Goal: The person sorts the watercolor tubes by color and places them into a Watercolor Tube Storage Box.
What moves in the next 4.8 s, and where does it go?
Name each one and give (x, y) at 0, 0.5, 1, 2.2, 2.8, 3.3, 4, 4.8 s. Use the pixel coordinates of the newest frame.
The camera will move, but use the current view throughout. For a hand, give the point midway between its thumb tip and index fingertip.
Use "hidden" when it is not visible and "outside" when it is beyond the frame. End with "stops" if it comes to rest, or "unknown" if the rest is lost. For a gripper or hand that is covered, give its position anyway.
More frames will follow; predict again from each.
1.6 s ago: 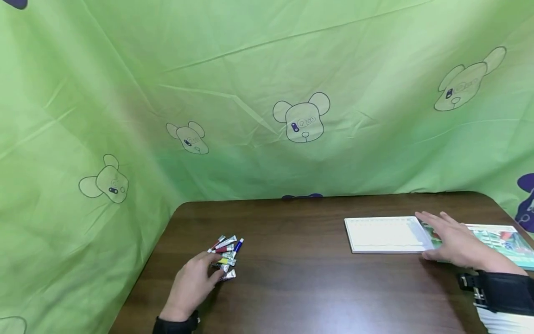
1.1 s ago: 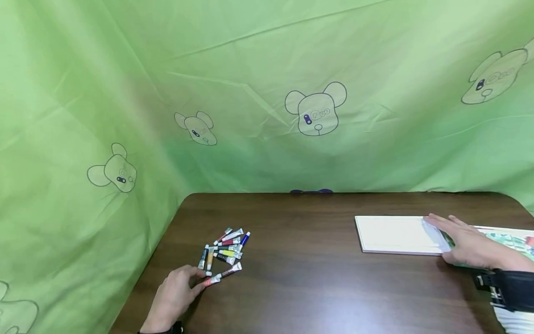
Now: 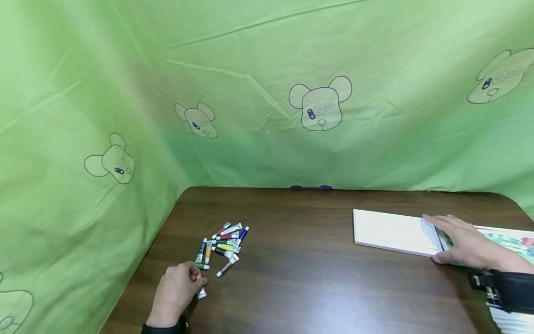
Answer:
white watercolor storage tray: (396, 233) (394, 228) (391, 231) (368, 242) (355, 248) (345, 250) (342, 253) (341, 252)
orange-red paint tube: (200, 289) (196, 283) (196, 282) (255, 250) (292, 239) (307, 237) (309, 239) (309, 241)
left hand: (204, 283) (196, 290) (199, 291) (259, 258) (296, 246) (312, 242) (314, 247) (317, 248)
right hand: (436, 238) (438, 240) (434, 242) (410, 252) (395, 257) (384, 260) (380, 261) (380, 260)

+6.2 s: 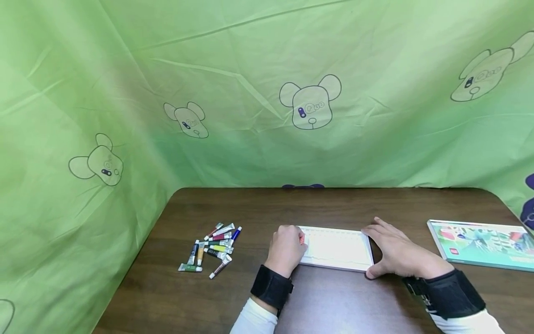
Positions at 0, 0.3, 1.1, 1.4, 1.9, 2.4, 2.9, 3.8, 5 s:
crimson paint tube: (220, 238) (220, 238) (220, 238) (220, 238) (220, 238) hidden hidden (250, 231) (264, 250)
left hand: (307, 247) (308, 246) (308, 243) (303, 235) (261, 223) (228, 235) (231, 235) (248, 227) (268, 254)

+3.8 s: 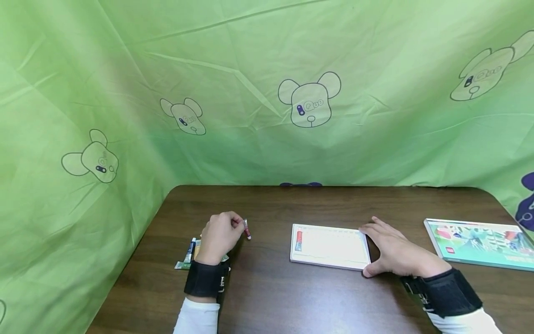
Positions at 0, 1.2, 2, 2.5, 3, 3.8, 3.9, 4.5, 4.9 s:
crimson paint tube: (247, 230) (261, 249) (287, 238) (306, 231) (306, 233) (306, 235) (306, 236) (307, 236) hidden
left hand: (245, 226) (265, 253) (292, 243) (312, 233) unknown

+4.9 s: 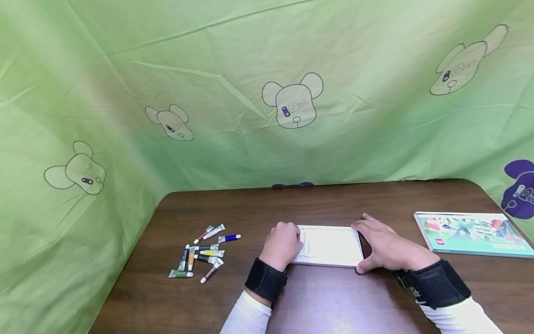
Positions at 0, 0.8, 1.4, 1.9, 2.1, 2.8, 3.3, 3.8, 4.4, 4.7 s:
reddish-brown paint tube: (203, 235) (203, 235) (203, 234) (203, 233) (203, 234) (194, 228) (220, 235) (247, 242) stops
left hand: (302, 245) (302, 238) (236, 219) (202, 241) (202, 244) (201, 232) (227, 242) (252, 247) (251, 241) (253, 245)

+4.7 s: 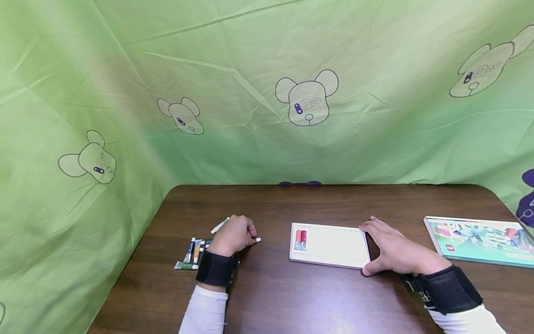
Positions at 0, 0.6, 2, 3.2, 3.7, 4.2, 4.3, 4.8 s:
reddish-brown paint tube: (253, 241) hidden (289, 232) hidden hidden (311, 234) stops

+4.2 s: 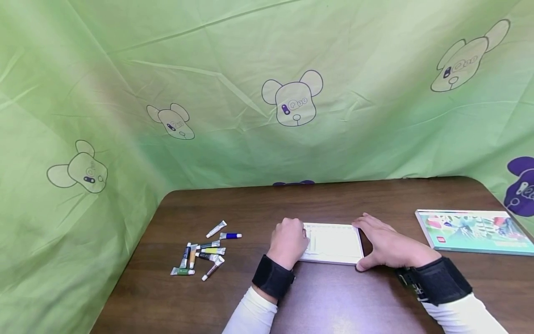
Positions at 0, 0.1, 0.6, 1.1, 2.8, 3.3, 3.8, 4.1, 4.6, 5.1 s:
dark brown paint tube: (213, 269) (213, 269) (213, 269) (213, 269) hidden (226, 273) (227, 279) (226, 278) stops
left hand: (306, 239) (308, 239) (308, 238) (308, 245) (223, 264) (231, 274) (230, 274) (224, 274) (235, 277) (233, 276)

